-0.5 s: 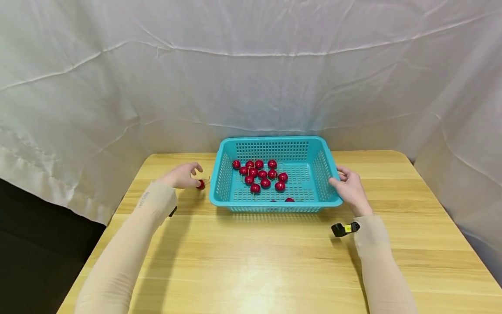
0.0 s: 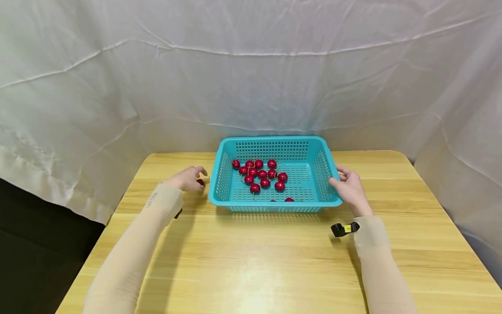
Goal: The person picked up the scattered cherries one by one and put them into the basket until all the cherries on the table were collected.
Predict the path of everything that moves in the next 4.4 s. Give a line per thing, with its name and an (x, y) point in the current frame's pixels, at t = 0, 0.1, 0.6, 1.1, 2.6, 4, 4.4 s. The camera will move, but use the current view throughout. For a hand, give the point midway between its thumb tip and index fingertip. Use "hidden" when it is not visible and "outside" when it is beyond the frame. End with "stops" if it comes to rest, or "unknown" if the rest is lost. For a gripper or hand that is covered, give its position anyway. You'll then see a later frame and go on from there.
red cherry: (201, 182) (202, 182) (203, 184) (203, 184) (199, 185) (202, 152) (221, 141)
left hand: (207, 181) (207, 183) (208, 187) (207, 188) (200, 192) (205, 158) (225, 147)

